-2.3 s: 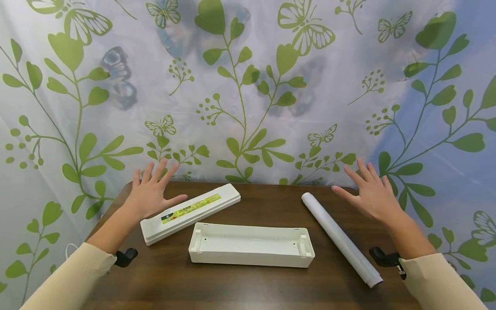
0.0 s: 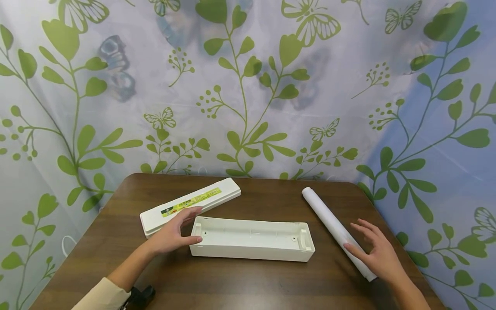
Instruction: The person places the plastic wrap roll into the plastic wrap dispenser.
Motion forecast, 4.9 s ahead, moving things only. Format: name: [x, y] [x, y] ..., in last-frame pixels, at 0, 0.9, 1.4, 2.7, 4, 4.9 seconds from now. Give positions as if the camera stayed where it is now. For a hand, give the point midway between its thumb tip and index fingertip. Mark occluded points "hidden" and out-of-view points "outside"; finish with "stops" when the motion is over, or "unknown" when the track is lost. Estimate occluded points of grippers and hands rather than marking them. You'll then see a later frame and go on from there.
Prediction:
right hand: [352, 236] [357, 243] [356, 246] [351, 246] [350, 241] [347, 235]

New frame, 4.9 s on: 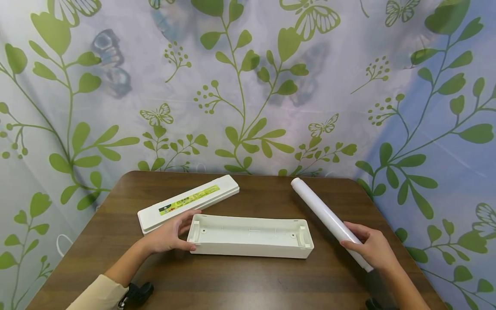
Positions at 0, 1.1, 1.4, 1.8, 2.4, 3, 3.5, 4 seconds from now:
white plastic wrap roll: [331, 224] [315, 211] [309, 206] [299, 203] [283, 207] [270, 214] [262, 218] [257, 221]
right hand: [346, 233] [332, 222] [326, 218] [318, 215] [305, 218] [296, 222] [289, 224] [283, 225]

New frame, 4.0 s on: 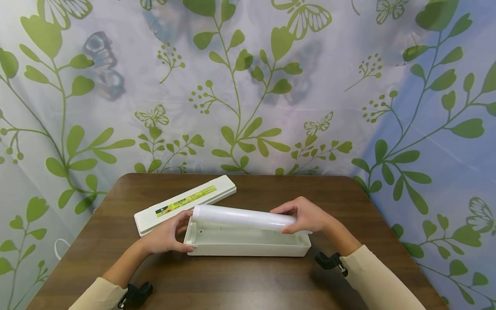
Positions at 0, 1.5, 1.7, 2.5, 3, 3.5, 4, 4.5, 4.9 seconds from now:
white plastic wrap roll: [253, 220] [248, 230] stops
right hand: [279, 224] [273, 232] [273, 233] [272, 235] [272, 236] [272, 235] [272, 235] [272, 233] [273, 231]

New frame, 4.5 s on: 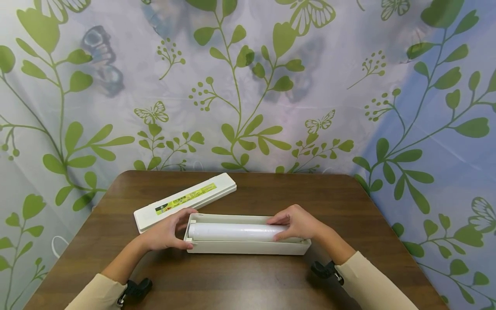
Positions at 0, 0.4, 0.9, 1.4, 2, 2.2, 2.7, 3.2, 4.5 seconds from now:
left hand: [198, 230] [198, 230] [198, 230] [198, 229] [198, 229] [198, 229] [198, 229] [196, 228] [185, 229]
right hand: [273, 232] [274, 230] [276, 228] [280, 224] [284, 223] [287, 223] [298, 226] [305, 228] [306, 232]

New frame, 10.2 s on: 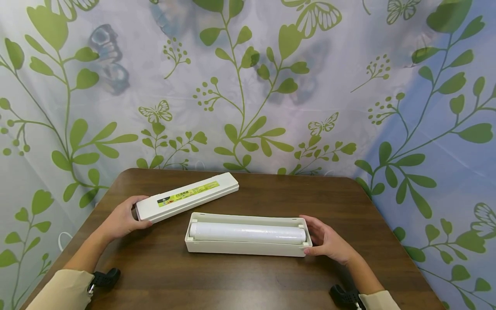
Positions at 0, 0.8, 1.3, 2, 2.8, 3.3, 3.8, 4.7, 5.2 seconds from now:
white dispenser lid with yellow-green label: [188, 196] [189, 196] [190, 196] [191, 196] [198, 193] [206, 194] [217, 197] [232, 206] [233, 207]
left hand: [153, 211] [153, 210] [153, 210] [154, 211] [160, 207] [165, 206] [173, 207] [186, 212] [187, 212]
right hand: [306, 234] [306, 232] [306, 232] [305, 228] [296, 213] [288, 206] [287, 199] [288, 203] [289, 206]

